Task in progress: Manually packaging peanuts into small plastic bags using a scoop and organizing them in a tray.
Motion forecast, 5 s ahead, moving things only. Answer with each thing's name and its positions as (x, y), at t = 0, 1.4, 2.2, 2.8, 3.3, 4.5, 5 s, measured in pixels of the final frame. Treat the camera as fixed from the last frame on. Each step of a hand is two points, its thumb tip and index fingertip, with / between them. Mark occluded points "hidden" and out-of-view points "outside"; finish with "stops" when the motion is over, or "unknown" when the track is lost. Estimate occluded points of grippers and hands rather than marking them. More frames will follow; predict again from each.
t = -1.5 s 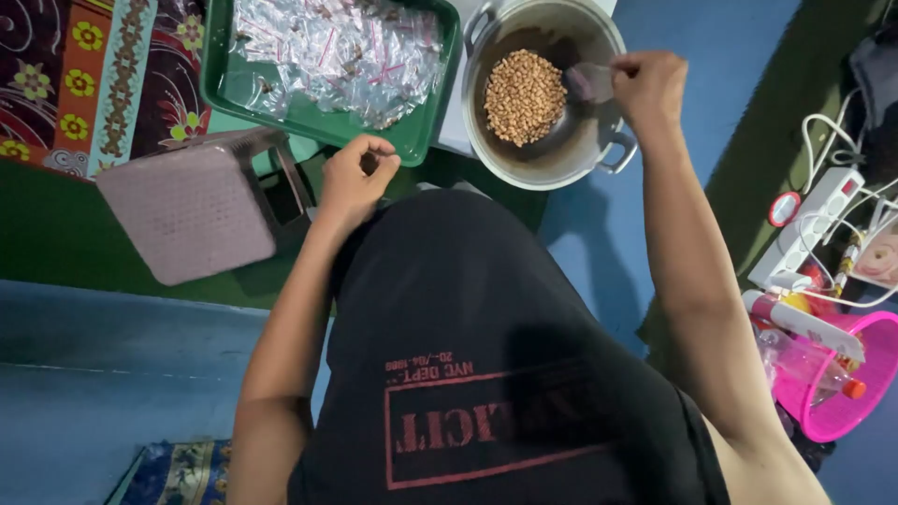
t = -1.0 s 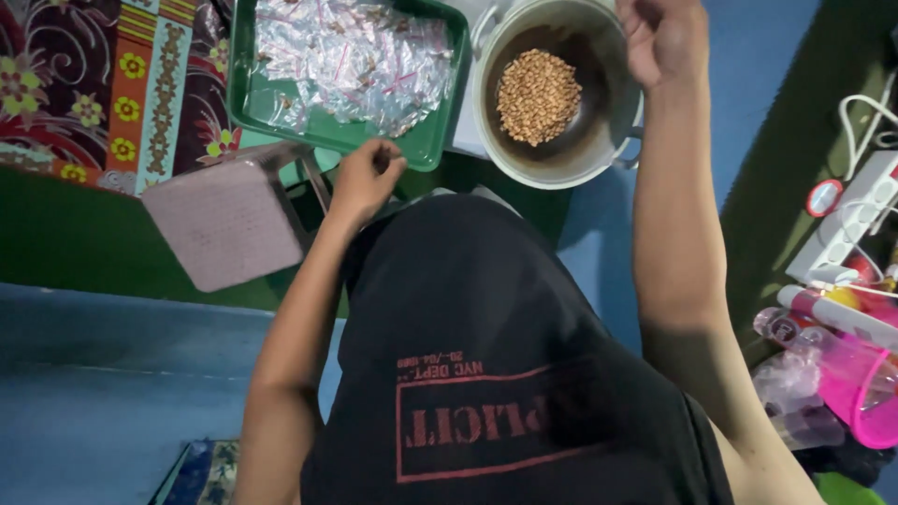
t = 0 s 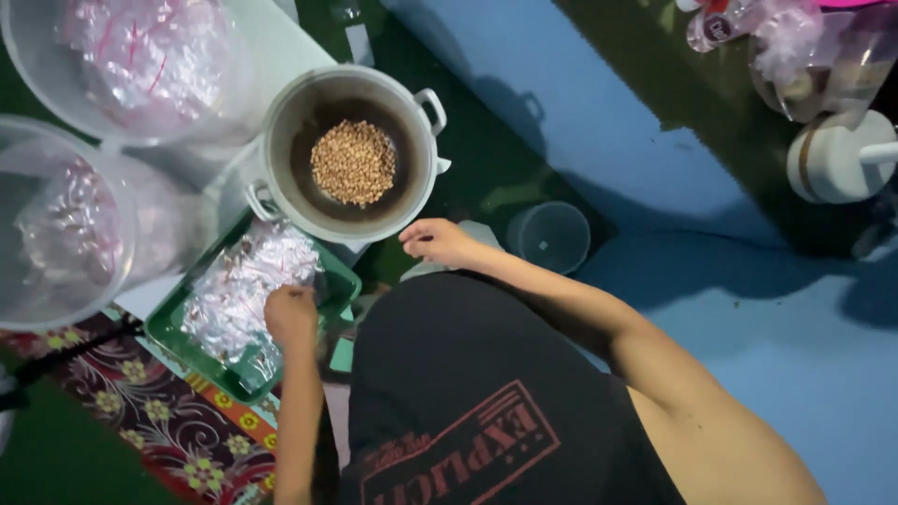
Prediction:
small clear zip bag: (314, 288) (369, 251) (375, 267) (391, 280) (377, 244) (366, 158) hidden
left hand: (304, 293)/(301, 294) (367, 278)/(342, 263) (374, 281)/(375, 277) (383, 280)/(388, 277) (368, 275)/(365, 271) (370, 294)/(364, 291) (349, 334)/(346, 333)
right hand: (408, 250)/(402, 239) (388, 242)/(380, 238) (385, 274)/(393, 251) (394, 267)/(396, 262) (386, 257)/(374, 217) (375, 141)/(365, 132) (280, 60)/(271, 55)

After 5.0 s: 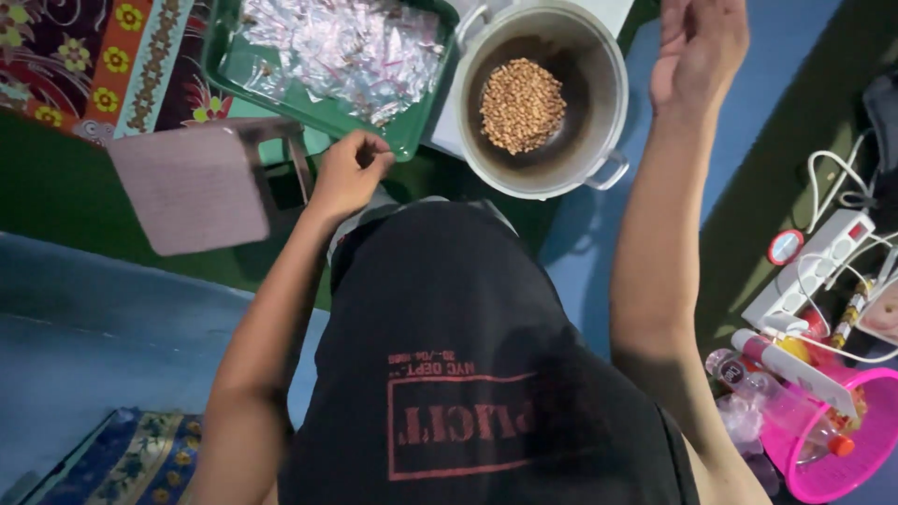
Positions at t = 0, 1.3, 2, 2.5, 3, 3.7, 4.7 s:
small clear zip bag: hidden (382, 71) (411, 134) (430, 125) (423, 138) (415, 107) (652, 101)
left hand: (385, 160)/(383, 155) (370, 90)/(372, 87) (401, 132)/(395, 132) (427, 137)/(422, 132) (414, 161)/(412, 155) (398, 133)/(395, 123) (507, 136)/(508, 126)
right hand: outside (465, 138)/(474, 113) (422, 122)/(418, 115) (431, 136)/(445, 128) (433, 134)/(443, 129) (435, 125)/(458, 94) (689, 122)/(698, 116)

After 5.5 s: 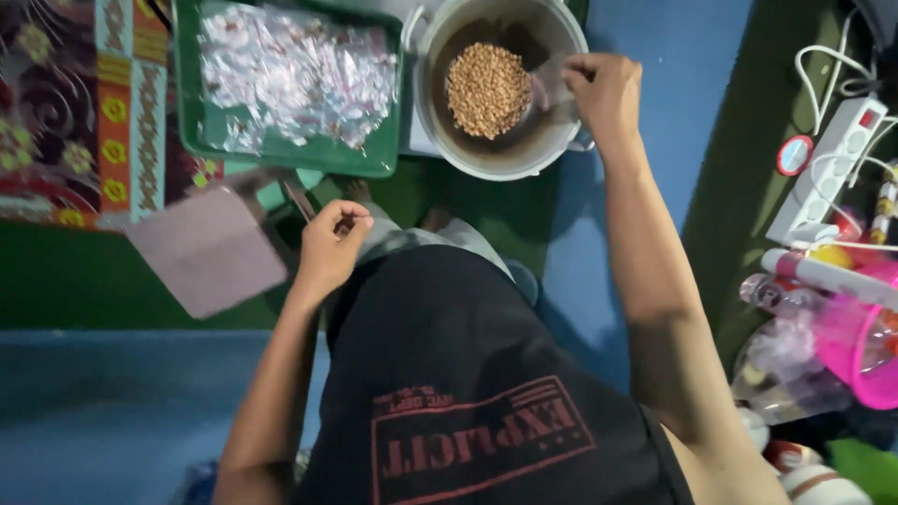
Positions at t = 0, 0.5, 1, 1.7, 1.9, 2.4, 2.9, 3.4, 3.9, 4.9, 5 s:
small clear zip bag: hidden hidden hidden hidden hidden hidden (332, 246) (135, 432) (257, 439) (226, 331) (224, 331)
left hand: (365, 227)/(364, 219) (338, 215)/(335, 211) (382, 127)/(380, 108) (397, 130)/(396, 135) (461, 156)/(461, 152) (574, 253)/(584, 244) (322, 243)/(322, 238) (125, 438)/(125, 431) (245, 443)/(236, 437) (211, 326)/(211, 314) (212, 322)/(213, 314)
right hand: (571, 77)/(572, 60) (568, 23)/(569, 10) (481, 189)/(482, 175) (607, 293)/(614, 283) (613, 372)/(619, 367) (629, 332)/(629, 325) (512, 156)/(507, 141) (119, 369)/(131, 355) outside (487, 300)/(494, 284) (474, 295)/(476, 278)

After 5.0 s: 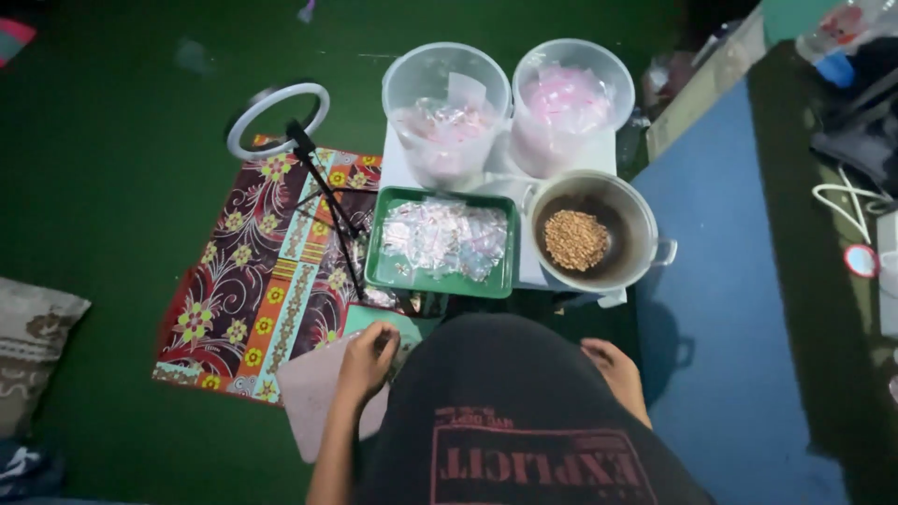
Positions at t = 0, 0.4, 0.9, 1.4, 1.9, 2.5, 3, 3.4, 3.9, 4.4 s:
small clear zip bag: (400, 353) (406, 342) (470, 374) (515, 373) (541, 339) (532, 333) (542, 327) (552, 316) (574, 298) (619, 253)
left hand: (394, 343)/(396, 337) (408, 338)/(405, 334) (467, 373)/(468, 369) (502, 375)/(504, 367) (539, 351)/(538, 330) (526, 338)/(525, 335) (537, 342)/(538, 342) (549, 322)/(545, 319) (552, 301)/(546, 294) (521, 319)/(518, 317)
right hand: (584, 359)/(583, 347) (529, 338)/(527, 322) (485, 392)/(477, 355) (531, 374)/(526, 371) (552, 350)/(548, 334) (536, 334)/(539, 315) (547, 336)/(549, 330) (557, 322)/(560, 317) (594, 295)/(596, 291) (635, 247)/(634, 244)

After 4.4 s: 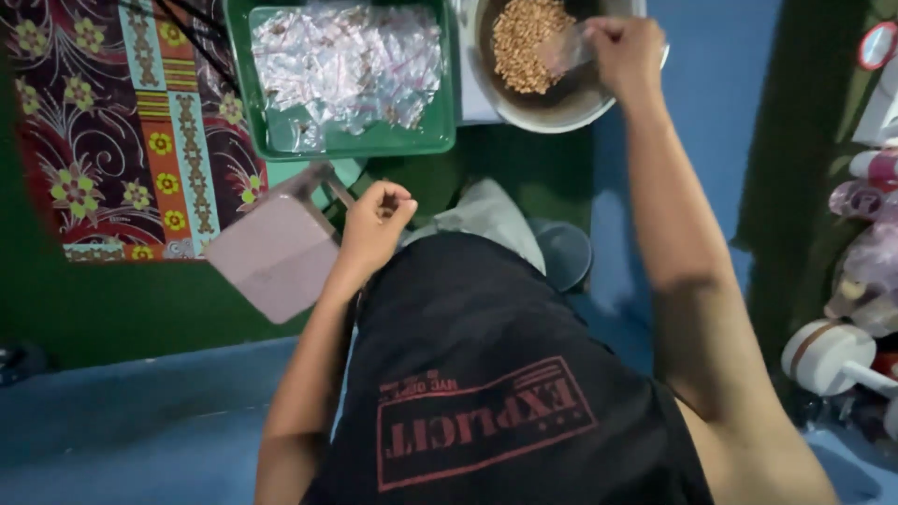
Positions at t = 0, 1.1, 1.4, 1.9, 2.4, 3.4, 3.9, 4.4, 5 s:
small clear zip bag: hidden hidden hidden hidden (412, 146) (494, 184) (469, 179) (618, 52) (615, 1)
left hand: (410, 212)/(407, 207) (371, 231)/(365, 225) (391, 153)/(386, 142) (402, 99)/(408, 83) (413, 139)/(416, 141) (482, 192)/(475, 189) (443, 182)/(448, 175) (431, 172)/(426, 168) (402, 200)/(398, 195)

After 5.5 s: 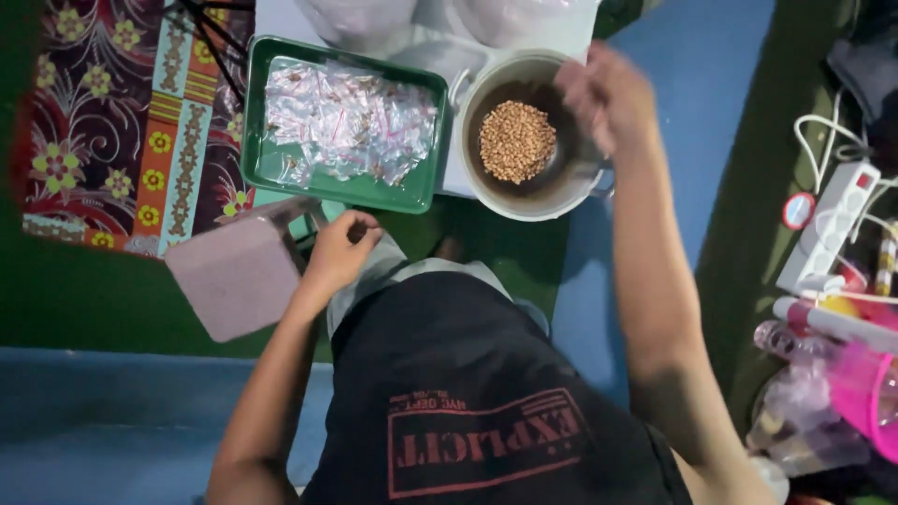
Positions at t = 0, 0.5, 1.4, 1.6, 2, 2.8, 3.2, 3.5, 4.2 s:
small clear zip bag: hidden hidden (354, 52) (365, 188) (368, 219) (366, 209) (368, 212) (367, 216) (391, 208)
left hand: (375, 235)/(373, 229) (346, 26)/(344, 25) (326, 71)/(330, 60) (349, 203)/(358, 190) (358, 225)/(354, 227) (365, 212)/(367, 218) (356, 223)/(362, 229) (356, 234)/(351, 235) (358, 213)/(358, 203)
right hand: (597, 72)/(591, 56) (522, 302)/(518, 296) (456, 200)/(462, 170) (377, 232)/(384, 175) (371, 216)/(386, 202) (368, 220)/(373, 214) (367, 223)/(373, 214) (381, 226)/(382, 220) (421, 206)/(429, 206)

